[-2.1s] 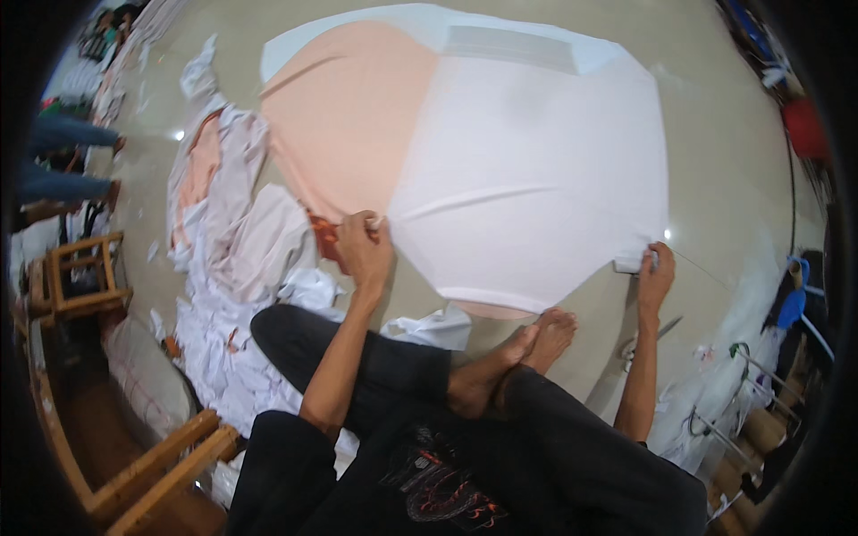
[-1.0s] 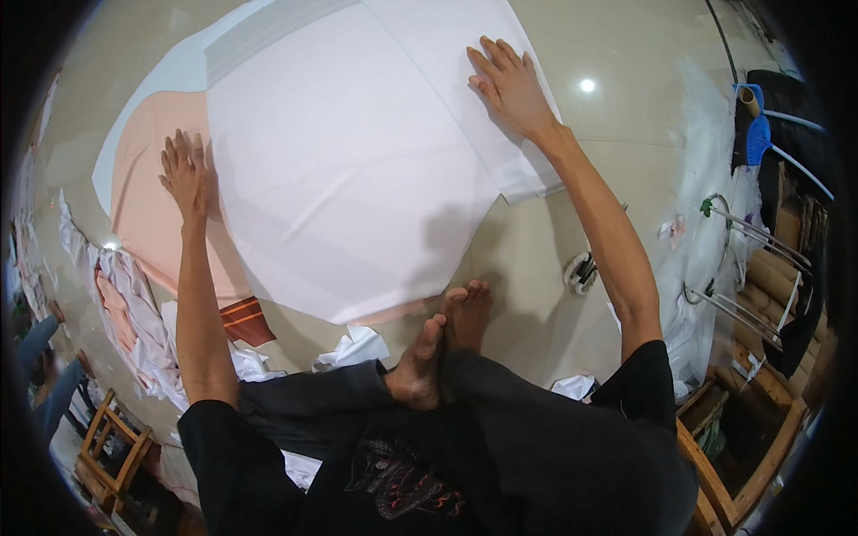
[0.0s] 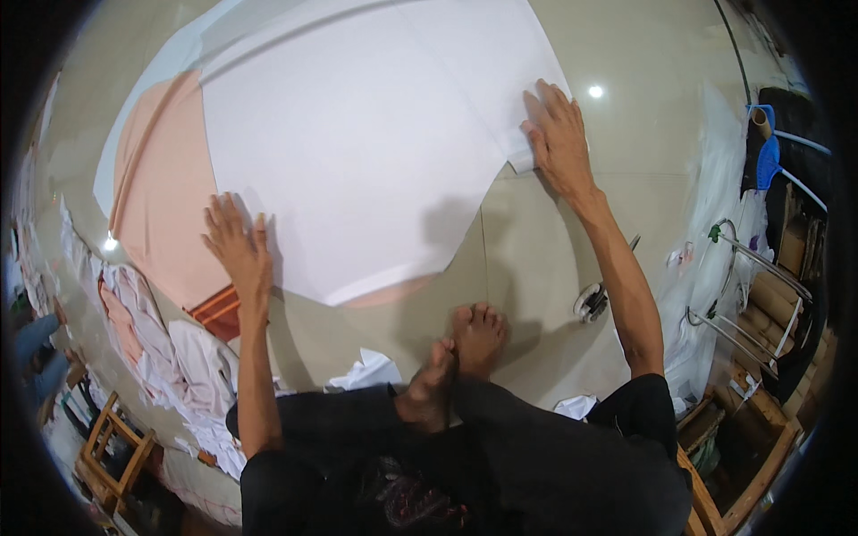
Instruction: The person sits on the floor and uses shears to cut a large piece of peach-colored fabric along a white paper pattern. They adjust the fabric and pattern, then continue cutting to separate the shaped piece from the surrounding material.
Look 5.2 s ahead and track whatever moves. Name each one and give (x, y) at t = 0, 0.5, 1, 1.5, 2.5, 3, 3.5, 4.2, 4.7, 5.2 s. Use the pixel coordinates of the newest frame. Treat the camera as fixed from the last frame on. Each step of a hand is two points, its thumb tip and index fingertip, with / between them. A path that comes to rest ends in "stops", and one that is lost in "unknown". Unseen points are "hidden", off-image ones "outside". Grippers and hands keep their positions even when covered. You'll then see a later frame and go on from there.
shears with white-wrapped handle: (602, 287) (602, 287) (602, 287) (602, 287) (602, 287) (602, 287) (602, 287) (606, 292) (595, 301) (543, 227)
small pale pink folded fabric piece: (503, 74) (492, 31) stops
left hand: (255, 214)/(224, 191) (382, 281)/(371, 269) (393, 288)/(370, 280) (332, 194)/(301, 165) (312, 169)/(271, 146) (199, 245)/(178, 248) (305, 259)/(271, 236) (293, 260)/(259, 241) (300, 253)/(263, 234) (381, 227)/(343, 193)
right hand: (529, 117)/(531, 90) (545, 199)/(544, 178) (568, 228)/(567, 209) (584, 217)/(583, 197) (538, 148)/(542, 121) (541, 144)/(539, 116) (555, 154)/(557, 127) (594, 301)/(612, 289) (589, 316)/(597, 279) (549, 248)/(536, 212)

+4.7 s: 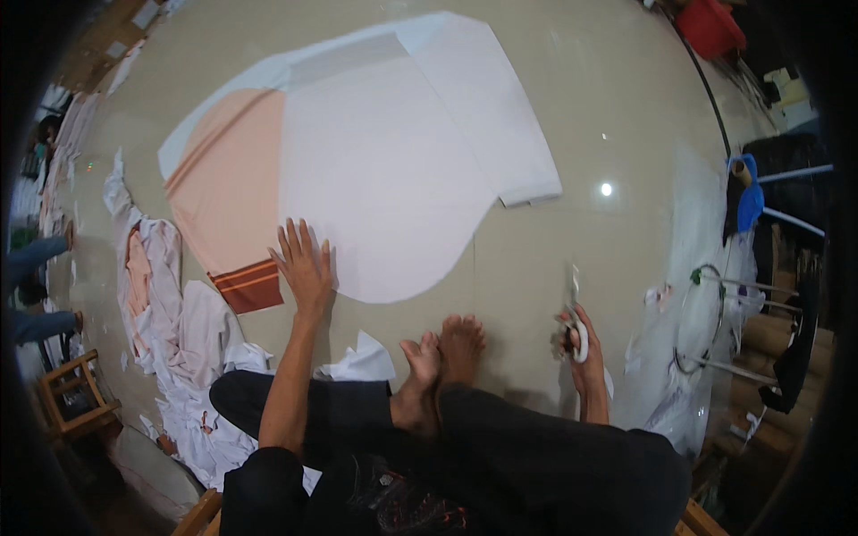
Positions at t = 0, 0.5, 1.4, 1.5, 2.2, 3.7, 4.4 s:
shears with white-wrapped handle: (574, 316) (523, 243) (523, 240) (524, 240) (516, 223) (507, 194) (504, 190)
left hand: (326, 246)/(301, 221) (395, 234)/(372, 200) (404, 240)/(378, 206) stops
right hand: (569, 330)/(577, 305) (528, 260)/(520, 237) (522, 260)/(521, 237) (523, 259)/(521, 236) (521, 246)/(516, 218) (508, 215)/(506, 193) (504, 209)/(501, 186)

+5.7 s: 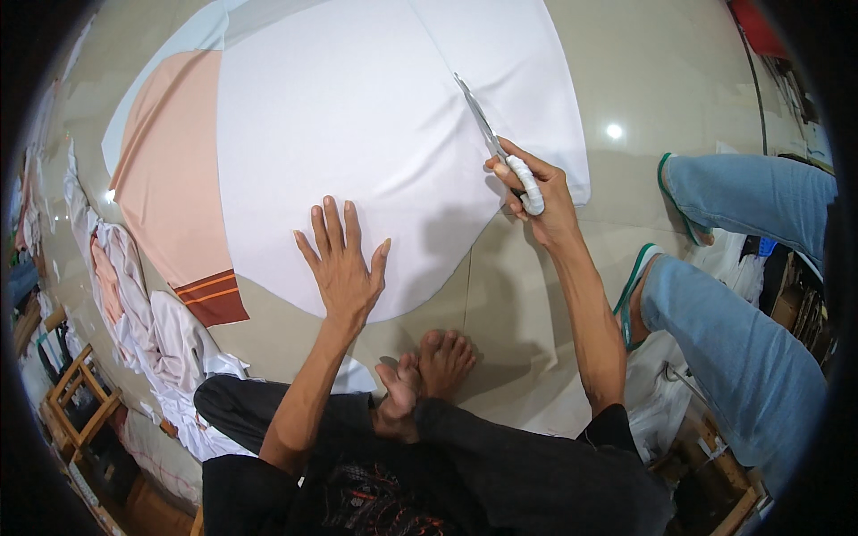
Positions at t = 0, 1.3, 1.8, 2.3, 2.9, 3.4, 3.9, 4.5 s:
shears with white-wrapped handle: (499, 149) (476, 95) (464, 75) (453, 56) (442, 34) (432, 17) outside outside
right hand: (499, 169)/(497, 143) (483, 114)/(474, 94) (465, 89)/(464, 73) (460, 73)/(452, 55) (448, 51)/(441, 34) (431, 31)/(430, 19) (415, 11)/(422, 3) (422, 5)/outside

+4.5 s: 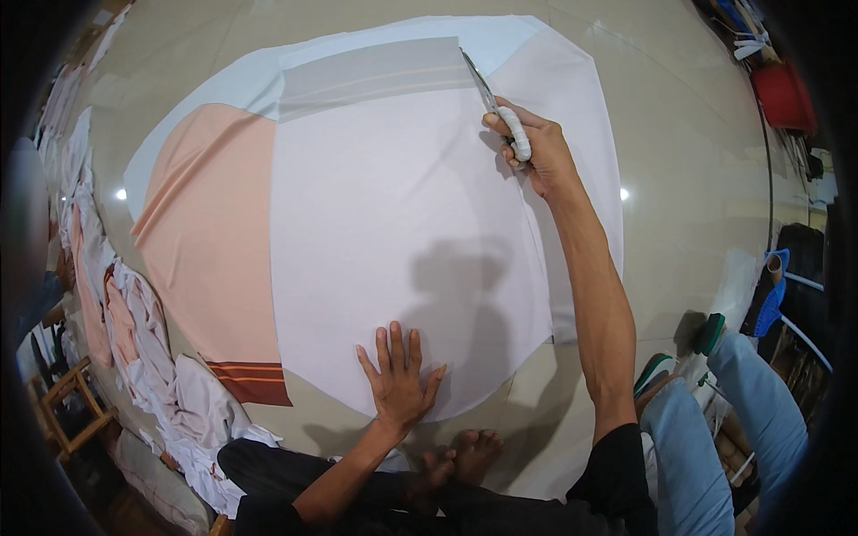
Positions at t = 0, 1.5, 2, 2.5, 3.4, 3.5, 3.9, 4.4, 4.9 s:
shears with white-wrapped handle: (495, 109) (488, 71) (614, 227) (647, 370) (482, 315) (481, 299) (521, 257) (543, 267) (521, 334)
pale pink fabric panel with grey band: (402, 221) (402, 221) (402, 221) (402, 221) (387, 250) (389, 245) (419, 234) (434, 241) (418, 300)
peach fabric panel with rust striped cuff: (212, 239) (212, 239) (212, 239) (212, 239) (212, 262) (208, 261) (222, 285) (246, 329) (247, 336)
small pale pink folded fabric piece: (581, 154) (571, 144) (572, 167) (582, 318) (532, 436) stops
right hand: (495, 123)/(491, 106) (484, 66)/(497, 54) (601, 257)/(623, 233) (607, 396)/(640, 365) (481, 344)/(492, 321) (489, 330)/(497, 304) (529, 289)/(535, 257) (548, 299)/(556, 269) (511, 367)/(522, 330)

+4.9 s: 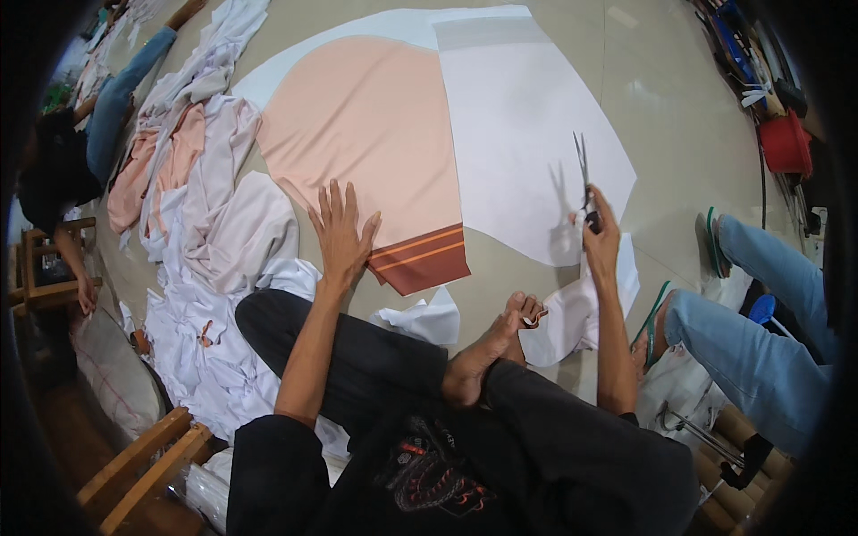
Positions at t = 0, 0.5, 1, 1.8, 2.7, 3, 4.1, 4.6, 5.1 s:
shears with white-wrapped handle: (587, 190) (496, 292) (475, 267) (471, 250) (469, 225) (466, 223) (461, 170) (458, 152) (455, 139)
left hand: (376, 217)/(347, 184) (402, 200)/(357, 167) (439, 248)/(397, 183) (439, 252)/(397, 184) (438, 255)/(397, 185) stops
right hand: (577, 220)/(587, 189) (501, 297)/(497, 280) (465, 283)/(477, 260) (462, 263)/(473, 244) (462, 238)/(470, 223) (456, 233)/(467, 216) (452, 183)/(461, 170) (451, 162)/(457, 152) (447, 148)/(454, 138)

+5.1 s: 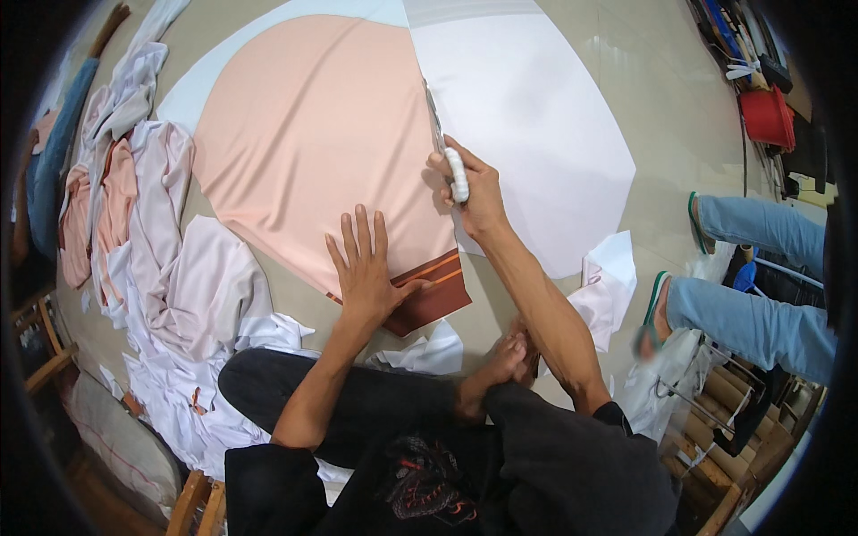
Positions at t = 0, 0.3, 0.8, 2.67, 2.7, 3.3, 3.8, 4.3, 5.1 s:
shears with white-wrapped handle: (442, 145) (438, 121) (434, 99) (430, 34) (431, 32) (428, 20) outside (493, 106) (592, 305)
peach fabric panel with rust striped cuff: (322, 150) (322, 150) (322, 150) (322, 150) (322, 150) (322, 150) (322, 150) (297, 144) (441, 314)
small pale pink folded fabric piece: (605, 288) (605, 288) (605, 288) (605, 288) (605, 288) (605, 288) (605, 288) (605, 288) (563, 331)
left hand: (428, 287)/(374, 212) (429, 289)/(375, 214) (427, 291)/(376, 216) (431, 300)/(380, 227) (431, 300)/(380, 227) (432, 297)/(379, 224) (432, 296)/(379, 224) (350, 236)/(292, 202) (441, 412)/(455, 364)
right hand: (435, 160)/(439, 141) (430, 138)/(435, 119) (434, 117)/(432, 96) (425, 39)/(422, 42) (426, 36)/(424, 40) (429, 19)/(422, 25) outside/(404, 7) (479, 133)/(496, 101) (567, 342)/(586, 306)

